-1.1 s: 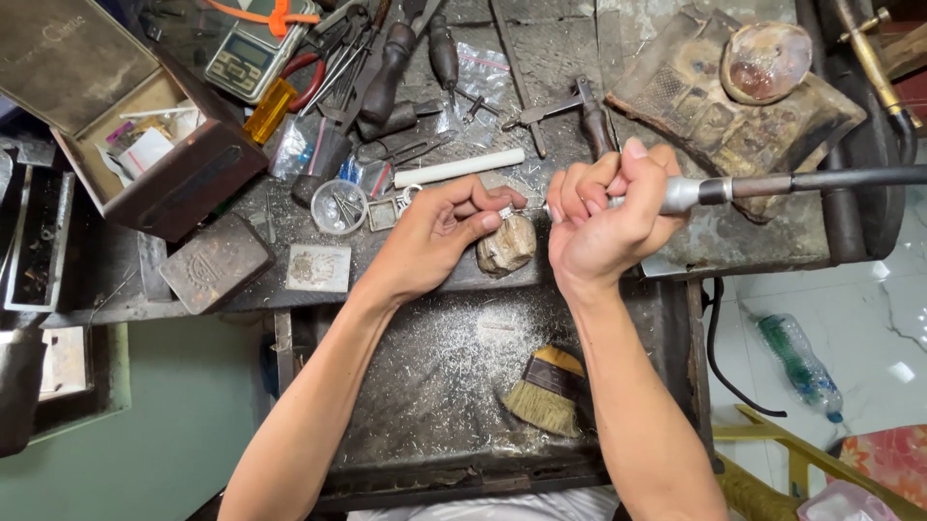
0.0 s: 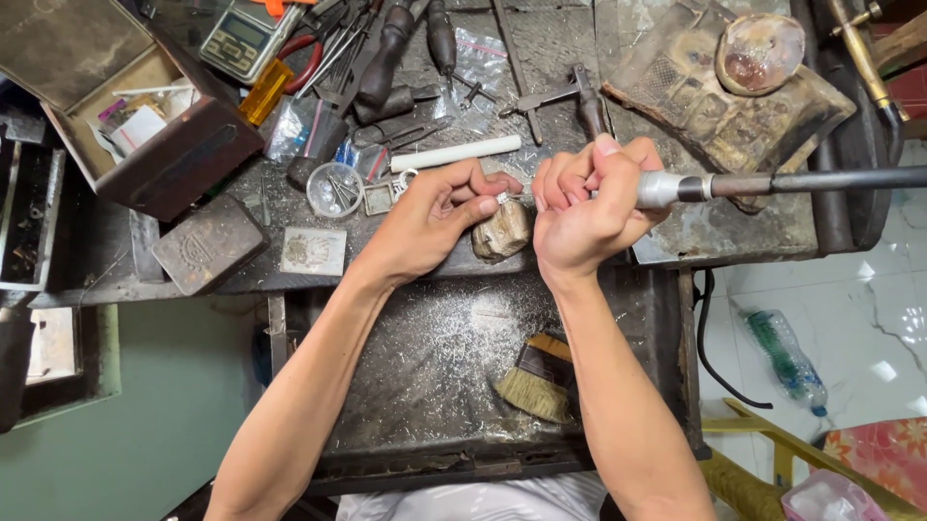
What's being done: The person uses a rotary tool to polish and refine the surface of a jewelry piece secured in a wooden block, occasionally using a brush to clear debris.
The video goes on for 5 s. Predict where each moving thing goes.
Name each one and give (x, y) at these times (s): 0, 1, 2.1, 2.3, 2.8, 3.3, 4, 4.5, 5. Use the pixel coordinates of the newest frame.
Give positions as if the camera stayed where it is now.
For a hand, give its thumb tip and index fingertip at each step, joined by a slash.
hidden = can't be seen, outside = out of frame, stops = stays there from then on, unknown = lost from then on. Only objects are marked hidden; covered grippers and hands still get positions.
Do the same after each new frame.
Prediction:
silver rotary tool handpiece with black flexible shaft: (655, 190) (702, 219) (660, 183) (656, 164) (646, 153) (688, 200) (675, 202) stops
left hand: (502, 203)/(500, 206) (497, 200)/(504, 192) (493, 211)/(500, 190) (492, 206)/(500, 188) (494, 206)/(502, 186) (497, 204)/(505, 187) (497, 201)/(496, 202) stops
right hand: (600, 140)/(601, 190) (661, 161)/(648, 206) (647, 120)/(616, 164) (642, 100)/(611, 144) (628, 94)/(600, 137) (659, 141)/(636, 190) (642, 143)/(625, 191) stops

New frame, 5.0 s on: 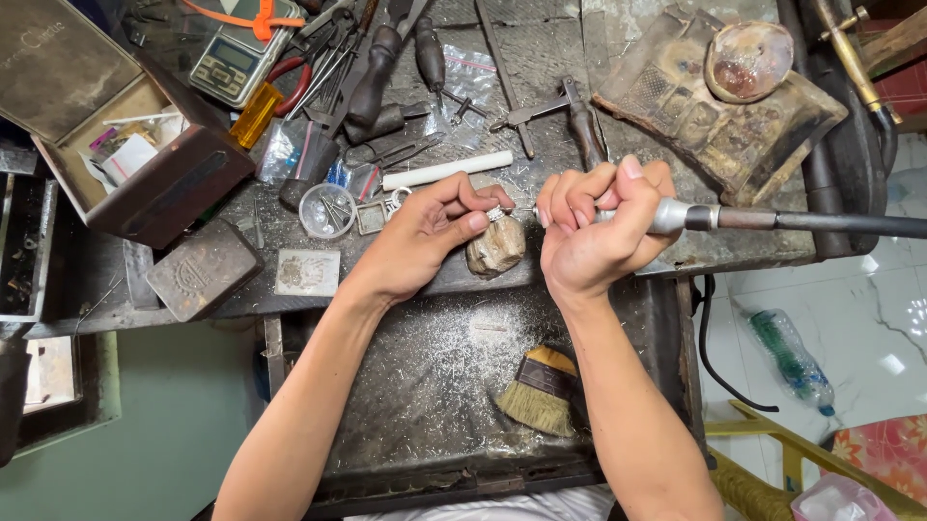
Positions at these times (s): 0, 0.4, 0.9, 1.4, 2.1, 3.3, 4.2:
silver rotary tool handpiece with black flexible shaft: (666, 216) (664, 215) (665, 215) (660, 210) (658, 206) (652, 202) (660, 196)
right hand: (629, 158)/(614, 205) (627, 159)/(613, 206) (625, 157)/(614, 205) (612, 154)/(604, 202) (607, 155)/(603, 203) (600, 150)/(598, 198) (617, 149)/(612, 194)

